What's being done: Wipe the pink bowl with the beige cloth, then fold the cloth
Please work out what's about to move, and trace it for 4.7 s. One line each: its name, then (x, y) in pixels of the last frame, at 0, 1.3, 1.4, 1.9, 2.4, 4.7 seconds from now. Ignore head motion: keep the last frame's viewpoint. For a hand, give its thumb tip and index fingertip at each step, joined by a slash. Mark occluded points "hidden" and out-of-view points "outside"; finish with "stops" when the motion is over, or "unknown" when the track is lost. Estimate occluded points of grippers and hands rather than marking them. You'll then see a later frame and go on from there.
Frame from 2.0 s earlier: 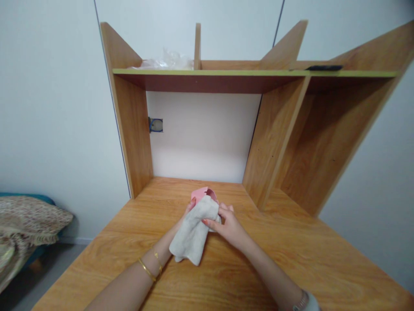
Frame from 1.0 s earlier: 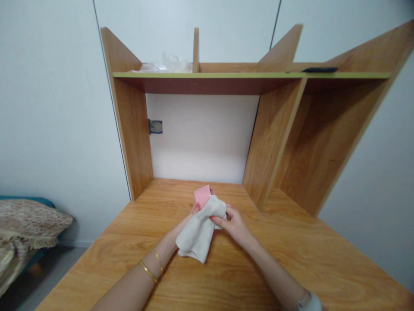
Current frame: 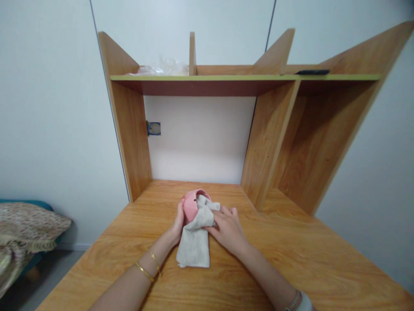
pink faceted bowl: (195, 203) (189, 194) (196, 199) (205, 208) (217, 210) (271, 221)
beige cloth: (197, 232) (207, 229) (208, 229) (206, 237) stops
left hand: (186, 198)/(201, 200) (173, 190)/(200, 194) (180, 192)/(210, 201) (187, 197)/(219, 212) (191, 199)/(224, 216) (196, 202)/(200, 199)

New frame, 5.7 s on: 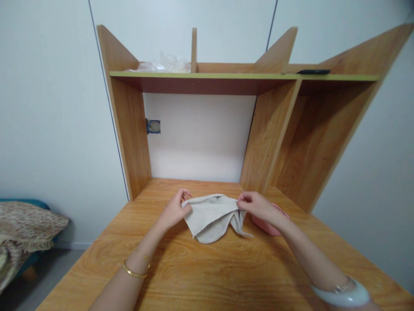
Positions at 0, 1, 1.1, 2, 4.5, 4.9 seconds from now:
beige cloth: (213, 217) (203, 224) (203, 225) (206, 220) (207, 220) (202, 226)
left hand: (188, 207)/(190, 199) (174, 210)/(175, 204) (174, 210)/(175, 204) (184, 231)/(185, 225) (191, 243)/(185, 219) (192, 240)/(184, 219)
right hand: (240, 206)/(237, 208) (234, 224)/(233, 222) (236, 221)/(234, 222) (232, 226)/(232, 222) (224, 196)/(226, 196) (198, 203)/(199, 201)

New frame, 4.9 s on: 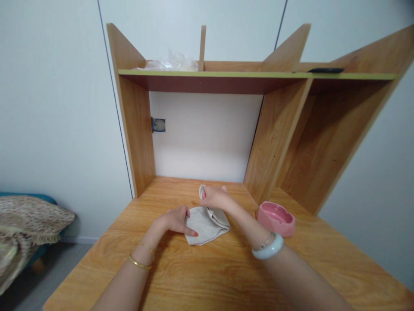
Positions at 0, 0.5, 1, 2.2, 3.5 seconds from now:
beige cloth: (207, 225) (216, 217) (219, 218) (206, 225) (201, 224)
left hand: (197, 238)/(189, 218) (195, 237)/(189, 218) (210, 221)/(205, 215) (191, 210)/(197, 212) (183, 201)/(184, 207)
right hand: (204, 202)/(204, 200) (240, 195)/(239, 196) unknown

